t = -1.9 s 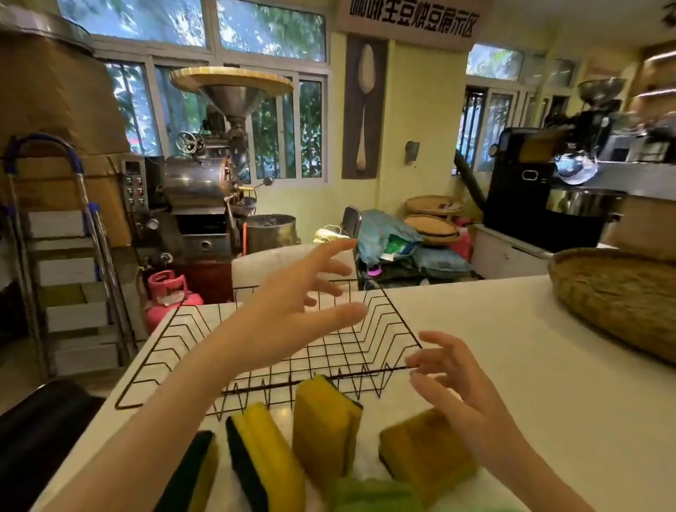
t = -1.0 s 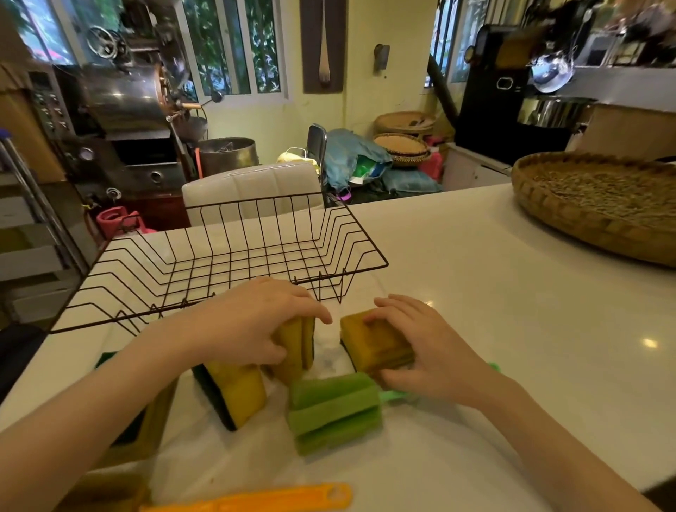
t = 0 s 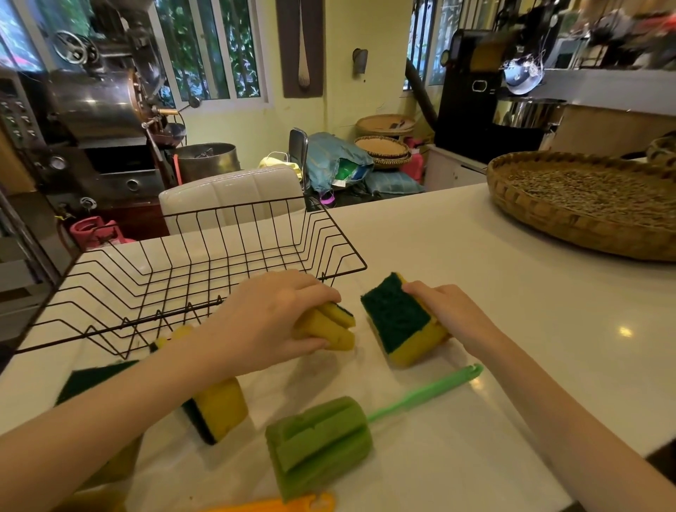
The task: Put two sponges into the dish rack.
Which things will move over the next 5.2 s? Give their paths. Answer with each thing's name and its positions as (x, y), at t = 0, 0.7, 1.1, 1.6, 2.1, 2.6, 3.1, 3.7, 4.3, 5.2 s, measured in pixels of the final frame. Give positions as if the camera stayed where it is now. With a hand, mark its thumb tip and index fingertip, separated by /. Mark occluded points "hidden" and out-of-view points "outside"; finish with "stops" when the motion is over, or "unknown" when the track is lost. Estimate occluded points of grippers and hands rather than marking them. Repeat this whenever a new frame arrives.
yellow and green sponge: (405, 319) (404, 323) (401, 327) (404, 329) (411, 329) (408, 257) (325, 207) (284, 225) (285, 244) (282, 246)
yellow and green sponge: (325, 325) (350, 319) (342, 339) (336, 349) (337, 350) (328, 259) (267, 227) (250, 255) (248, 255) (238, 257)
left hand: (332, 349)/(344, 300) (350, 348)/(361, 334) (356, 379)/(375, 341) (336, 372)/(352, 323) (344, 369)/(355, 323) (333, 266)/(348, 234) (274, 238)/(277, 210) (257, 265)/(257, 239) (255, 263)/(254, 240) (244, 250)/(245, 208)
right hand: (401, 283)/(416, 310) (412, 294)/(412, 284) (409, 300)/(392, 298) (390, 359)/(372, 310) (410, 355)/(380, 310) (403, 278)/(382, 245) (322, 228)/(310, 191) (285, 245)/(272, 216) (283, 261)/(270, 236) (246, 261)/(227, 210)

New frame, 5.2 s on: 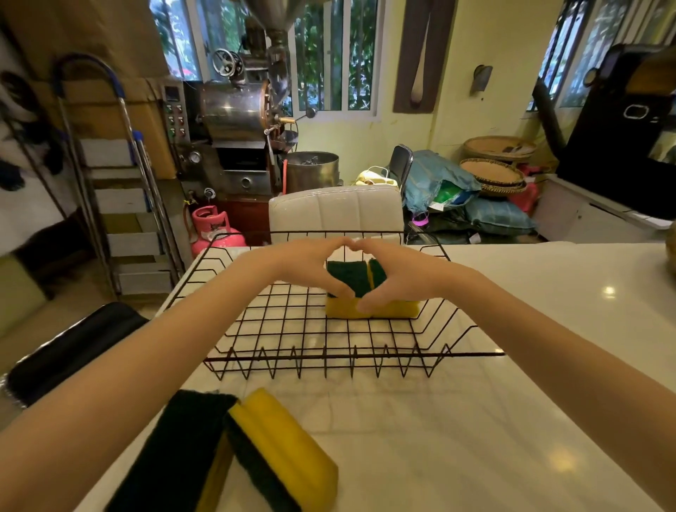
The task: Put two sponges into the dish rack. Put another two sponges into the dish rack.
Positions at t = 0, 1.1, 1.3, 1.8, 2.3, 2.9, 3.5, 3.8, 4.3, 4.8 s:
yellow and green sponge: (283, 454) (284, 438) (287, 442) (306, 427) (292, 443) (312, 453) (334, 311) (322, 263) (295, 270) (302, 288)
yellow and green sponge: (177, 456) (213, 429) (214, 429) (212, 433) (209, 433) (213, 428) (226, 290) (255, 281) (256, 292) (255, 292)
left hand: (355, 292)/(360, 241) outside/(218, 417) outside/(222, 420) outside/(224, 422) outside/(218, 427) (210, 454)/(232, 396) (203, 325)/(244, 263) (255, 301)/(269, 256) (262, 307)/(272, 269) (261, 306)/(270, 268)
right hand: (355, 305)/(343, 242) outside/(203, 430) outside/(207, 432) (294, 429)/(290, 393) outside/(264, 466) outside/(278, 445) (351, 350)/(314, 289) (322, 294)/(320, 242) (295, 298)/(292, 248) (296, 307)/(290, 267)

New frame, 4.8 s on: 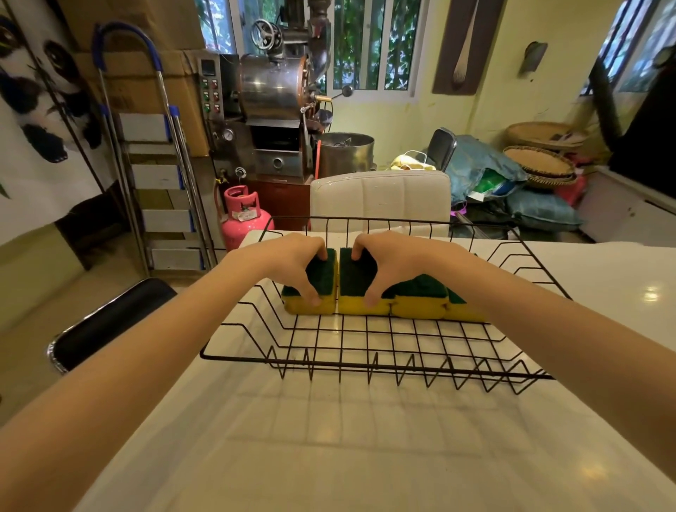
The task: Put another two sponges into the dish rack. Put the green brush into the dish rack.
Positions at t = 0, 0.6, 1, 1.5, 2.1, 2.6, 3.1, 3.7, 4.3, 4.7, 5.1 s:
green sponge brush: hidden hidden hidden hidden hidden outside outside (395, 294) (357, 322) (357, 324) (355, 328)
left hand: (320, 299)/(328, 258) (328, 302)/(335, 268) (358, 321)/(361, 251) (569, 468)/(544, 310) outside outside outside/(582, 426) (355, 313)/(381, 251) (329, 334)/(348, 289) (326, 337)/(346, 293) (337, 327)/(346, 269)
right hand: (361, 303)/(351, 257) (356, 305)/(348, 265) (357, 312)/(346, 246) (466, 401)/(450, 300) outside outside (635, 482)/(618, 467) (445, 292)/(426, 282) (411, 320)/(396, 328) (405, 339)/(389, 330) (387, 325)/(367, 278)

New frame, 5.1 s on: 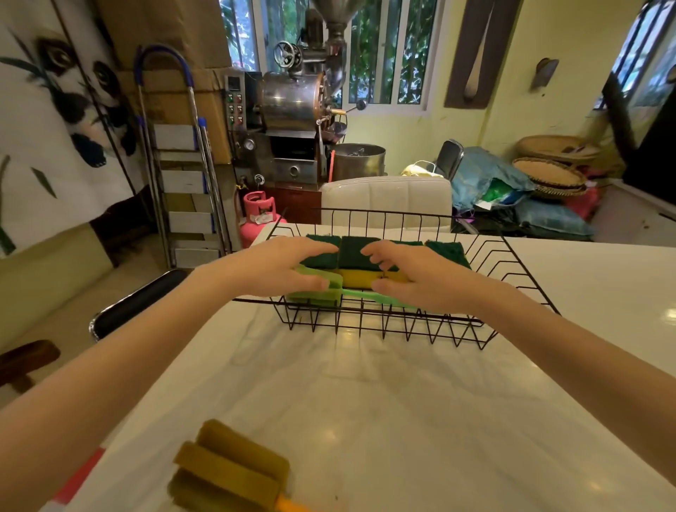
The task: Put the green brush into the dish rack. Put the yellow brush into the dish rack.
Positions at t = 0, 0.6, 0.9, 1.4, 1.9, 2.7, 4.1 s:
yellow sponge brush with orange handle: (254, 486) (254, 486) outside (338, 423) (407, 251) (462, 225) (413, 318)
left hand: (332, 283)/(341, 243) outside/(315, 394) outside/(298, 461) (299, 443)/(331, 373) (379, 250)/(368, 146) (387, 274)/(405, 274) (348, 308)/(357, 305)
right hand: (370, 281)/(357, 248) outside/(320, 422) outside/(323, 502) (392, 447)/(372, 428) (443, 280)/(425, 284) (425, 245)/(420, 242) (446, 293)/(437, 298)

